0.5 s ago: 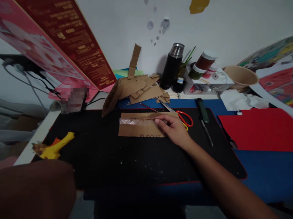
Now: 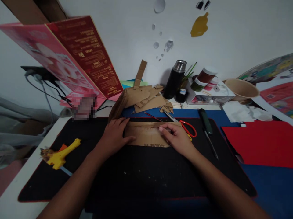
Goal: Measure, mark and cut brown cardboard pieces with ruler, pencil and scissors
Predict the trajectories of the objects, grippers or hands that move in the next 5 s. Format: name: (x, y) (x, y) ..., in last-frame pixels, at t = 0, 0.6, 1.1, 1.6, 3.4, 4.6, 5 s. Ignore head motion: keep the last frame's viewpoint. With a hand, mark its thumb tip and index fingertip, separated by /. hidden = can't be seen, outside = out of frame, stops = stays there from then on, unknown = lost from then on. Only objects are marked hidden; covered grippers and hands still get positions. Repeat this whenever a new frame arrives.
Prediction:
rectangular brown cardboard piece with printed numbers: (151, 134) (150, 134) (150, 129) (154, 128) (156, 162) (148, 132) (149, 134)
clear plastic ruler: (144, 130) (145, 127) (145, 122) (140, 120) hidden (146, 128) (145, 127)
left hand: (133, 135)/(130, 119) (136, 132)/(135, 129) (131, 117)/(130, 121) (121, 115)/(121, 118) unknown
right hand: (159, 128)/(158, 131) (159, 125)/(160, 129) (162, 123)/(163, 127) (186, 113)/(178, 119) (177, 144)/(180, 131) (170, 125)/(172, 123) (170, 127)/(172, 125)

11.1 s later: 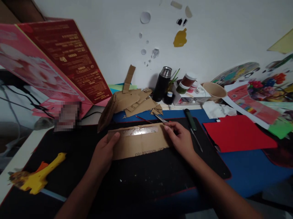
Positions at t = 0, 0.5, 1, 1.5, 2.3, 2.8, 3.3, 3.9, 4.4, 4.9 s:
rectangular brown cardboard piece with printed numbers: (141, 141) (140, 141) (139, 138) (142, 144) (138, 152) (142, 151) (144, 155) (143, 153) (138, 148) (137, 146)
clear plastic ruler: (136, 132) (136, 132) (132, 129) (136, 133) (135, 142) (135, 141) (138, 141) (136, 141) (135, 138) (132, 137)
red pencil: (144, 120) (144, 120) (144, 120) (144, 120) (145, 120) (149, 120) (160, 120) (166, 121) (176, 119) (175, 128)
left hand: (122, 131)/(122, 132) (122, 132)/(121, 133) (116, 130)/(116, 130) (119, 131)/(119, 133) (117, 135)/(120, 136) (116, 134)/(120, 134) (117, 134)/(123, 135) (117, 134)/(121, 134) (119, 133)/(122, 133) (120, 131)/(120, 133)
right hand: (165, 126)/(164, 126) (163, 129)/(162, 128) (170, 124)/(168, 123) (173, 123)/(167, 125) (150, 126)/(151, 123) (152, 123)/(153, 124) (160, 121)/(162, 123) (158, 122)/(160, 124) (171, 114)/(168, 121) (172, 120)/(167, 129)

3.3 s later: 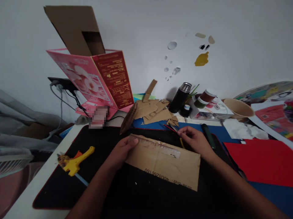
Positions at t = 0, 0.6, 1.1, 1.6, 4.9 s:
rectangular brown cardboard piece with printed numbers: (161, 162) (159, 160) (154, 155) (153, 153) hidden
clear plastic ruler: (156, 148) (154, 147) (152, 145) (149, 143) hidden
red pencil: (177, 131) (184, 133) (194, 133) (193, 141) (192, 142)
right hand: (177, 132)/(179, 134) (176, 133)/(177, 135) (189, 127)/(185, 134) (190, 133)/(184, 141) (186, 135)/(180, 144)

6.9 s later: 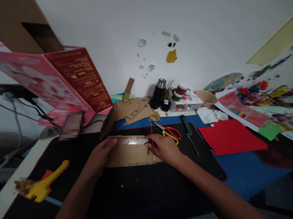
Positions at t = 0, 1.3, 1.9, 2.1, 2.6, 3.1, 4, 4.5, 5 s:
rectangular brown cardboard piece with printed numbers: (135, 151) (135, 155) (130, 160) stops
clear plastic ruler: (130, 141) (133, 157) (130, 164) (130, 168) (149, 155) (153, 151) (158, 153) stops
red pencil: (152, 141) (158, 143) (171, 132) (173, 133) (176, 135) (174, 135) (177, 131) (172, 133) (170, 129)
left hand: (120, 138)/(119, 140) (136, 168)/(138, 153) (126, 176)/(130, 160) (120, 174)/(128, 166) (143, 157)/(147, 155) (148, 158)/(152, 153) (147, 161)/(154, 155) (150, 156)/(150, 143) (149, 157)/(149, 145)
right hand: (147, 143)/(144, 138) (154, 143)/(154, 144) (165, 129)/(162, 134) (167, 129)/(164, 134) (170, 130)/(166, 134) (168, 130)/(164, 136) (171, 126)/(166, 131) (166, 128)/(163, 134) (164, 126)/(162, 131)

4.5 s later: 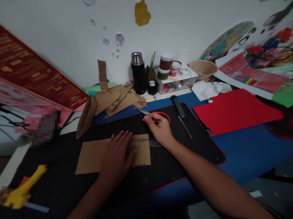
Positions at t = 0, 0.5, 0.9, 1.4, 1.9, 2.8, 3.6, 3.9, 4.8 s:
clear plastic ruler: (142, 144) (141, 144) (143, 143) (147, 143) (147, 142) (143, 139) (144, 139) (145, 139) (148, 135)
red pencil: (154, 120) (153, 115) (152, 116) (157, 115) (159, 117) (154, 120) (152, 113) (144, 117) (140, 120)
left hand: (134, 148)/(133, 135) (131, 149)/(131, 137) (133, 160)/(137, 150) (133, 159)/(137, 149) (134, 162)/(138, 149) (135, 158)/(132, 144) (136, 159)/(142, 149) (138, 159)/(142, 148) (136, 159)/(137, 143)
right hand: (144, 116)/(145, 122) (144, 113)/(144, 119) (142, 113)/(143, 120) (146, 111)/(149, 117) (146, 113)/(148, 118) (143, 118)/(145, 123) (143, 109)/(146, 116) (135, 115)/(138, 119) (130, 117)/(132, 123)

